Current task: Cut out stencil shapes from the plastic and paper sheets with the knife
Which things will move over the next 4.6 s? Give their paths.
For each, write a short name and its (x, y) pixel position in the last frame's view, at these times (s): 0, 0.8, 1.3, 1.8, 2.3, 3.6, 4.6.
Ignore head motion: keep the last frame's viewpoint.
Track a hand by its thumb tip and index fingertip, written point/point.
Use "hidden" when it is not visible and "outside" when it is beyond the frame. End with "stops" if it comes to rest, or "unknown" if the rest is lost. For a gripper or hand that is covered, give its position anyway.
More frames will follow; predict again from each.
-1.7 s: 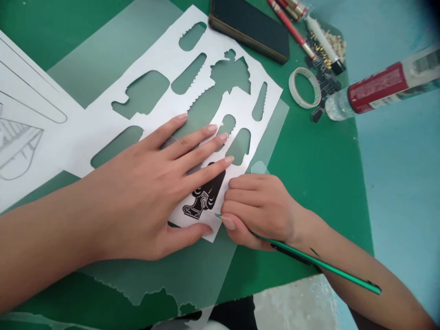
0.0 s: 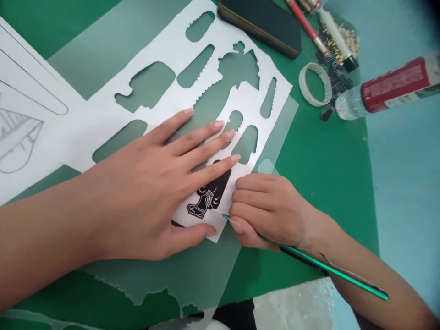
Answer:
green craft knife: (302, 257) (310, 249) (321, 243) (315, 216) (304, 253) (294, 249) (290, 248)
left hand: (219, 228)/(238, 159) (219, 228)/(238, 159) (218, 222)/(230, 161) (223, 224)/(229, 152) (219, 224)/(234, 157) stops
right hand: (224, 216)/(241, 229) (233, 215)/(251, 236) (246, 222)/(246, 243) (256, 197)/(265, 228) (216, 208)/(235, 235) (211, 207)/(227, 228) (209, 211)/(228, 228)

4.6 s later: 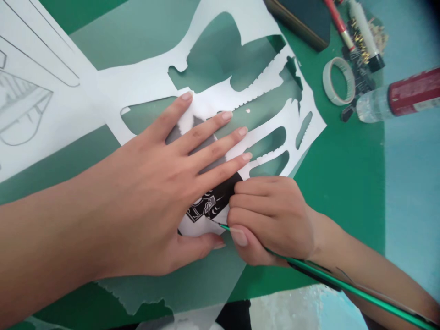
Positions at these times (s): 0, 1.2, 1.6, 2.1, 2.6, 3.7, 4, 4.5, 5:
green craft knife: (318, 270) (317, 265) (316, 265) (321, 246) (313, 239) (315, 238) (370, 313) (297, 311) (286, 305)
left hand: (227, 230)/(252, 159) (227, 236)/(251, 156) (228, 236)/(250, 158) (229, 235)/(249, 149) (227, 242)/(251, 149) (227, 240)/(253, 150) (228, 232)/(247, 146) (227, 237)/(252, 148) (229, 238)/(247, 149)
right hand: (222, 220)/(239, 237) (220, 226)/(240, 231) (220, 226)/(241, 233) (218, 227)/(249, 223) (219, 227)/(251, 221) (221, 231)/(255, 221) (242, 219)/(277, 274) (235, 227)/(247, 271) (233, 225)/(242, 269)

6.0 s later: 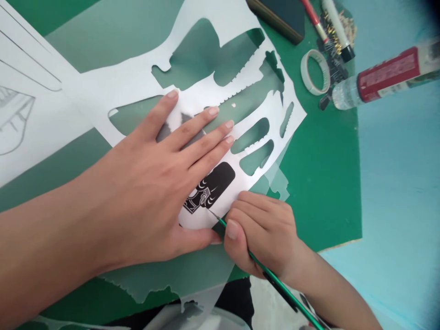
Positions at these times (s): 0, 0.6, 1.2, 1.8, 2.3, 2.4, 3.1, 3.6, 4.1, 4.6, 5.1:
green craft knife: (268, 272) (268, 273) (275, 273) (341, 276) (310, 241) (309, 241) (303, 239) (302, 239) stops
left hand: (225, 231)/(231, 140) (225, 232)/(236, 143) (225, 231)/(239, 142) (224, 234)/(233, 141) (224, 226)/(240, 140) (224, 227)/(240, 141) (222, 224)/(236, 141) (224, 226)/(234, 140) (223, 226)/(233, 140) (224, 225)/(233, 139) (222, 226)/(235, 142)
right hand: (226, 212)/(235, 247) (225, 215)/(235, 246) (228, 215)/(237, 249) (237, 210)/(261, 247) (220, 208)/(241, 225) (219, 207)/(239, 224) (220, 208)/(238, 223) (221, 207)/(238, 224) (221, 206)/(237, 224) (221, 205)/(237, 225) (222, 209)/(238, 223)

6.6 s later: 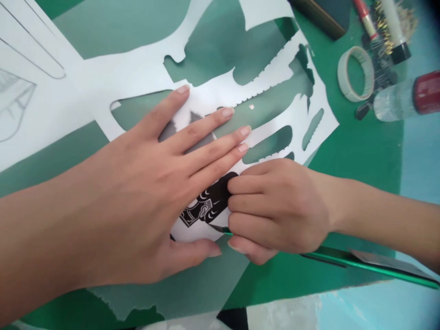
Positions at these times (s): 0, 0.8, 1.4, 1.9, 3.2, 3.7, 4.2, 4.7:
green craft knife: (327, 256) (326, 254) outside (374, 307) outside (254, 275) (235, 310) (234, 311)
white paper stencil sheet with cut-outs: (212, 104) (212, 104) (212, 104) (219, 139) (225, 153) (217, 143) stops
left hand: (223, 245)/(254, 147) (227, 242)/(250, 145) (211, 227)/(226, 156) (196, 168)/(218, 135) (154, 211)/(202, 164) (151, 232)/(202, 145) (150, 232)/(205, 142) (148, 230)/(203, 148)
right hand: (220, 245)/(256, 229) (227, 260)/(262, 235) (393, 312)/(274, 228) (388, 238)/(332, 202) (336, 261)/(295, 231) (142, 218)/(172, 242) (145, 224)/(168, 256) (140, 230)/(169, 256)

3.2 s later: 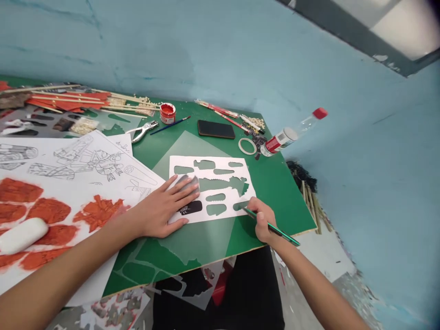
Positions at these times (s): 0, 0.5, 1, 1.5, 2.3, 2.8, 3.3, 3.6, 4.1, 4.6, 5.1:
green craft knife: (272, 227) (219, 210) (217, 219) (217, 220) (216, 207) (219, 211) (221, 212) (221, 212) (223, 213) stops
right hand: (244, 207)/(242, 209) (191, 206)/(199, 217) (191, 211)/(198, 223) (190, 213)/(198, 225) (190, 213)/(201, 217) (190, 217)/(200, 218) (192, 219)/(202, 216) (193, 220)/(202, 217) (194, 222)/(202, 217) stops

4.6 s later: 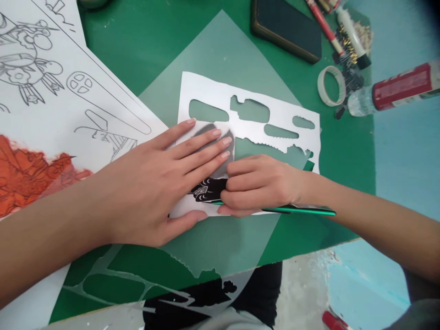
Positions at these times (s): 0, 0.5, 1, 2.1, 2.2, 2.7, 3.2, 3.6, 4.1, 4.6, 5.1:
green craft knife: (272, 209) (273, 209) (273, 208) (276, 208) (276, 208) (278, 208) (280, 208) (281, 209) (282, 209) stops
right hand: (216, 210)/(228, 200) (217, 210)/(228, 199) (218, 208)/(229, 199) (221, 208)/(233, 199) (222, 208)/(235, 201) (225, 208)/(238, 202) (226, 208)/(239, 201) (228, 209)/(239, 203) (230, 209)/(234, 200) (232, 208)/(239, 200) (235, 207)/(242, 202)

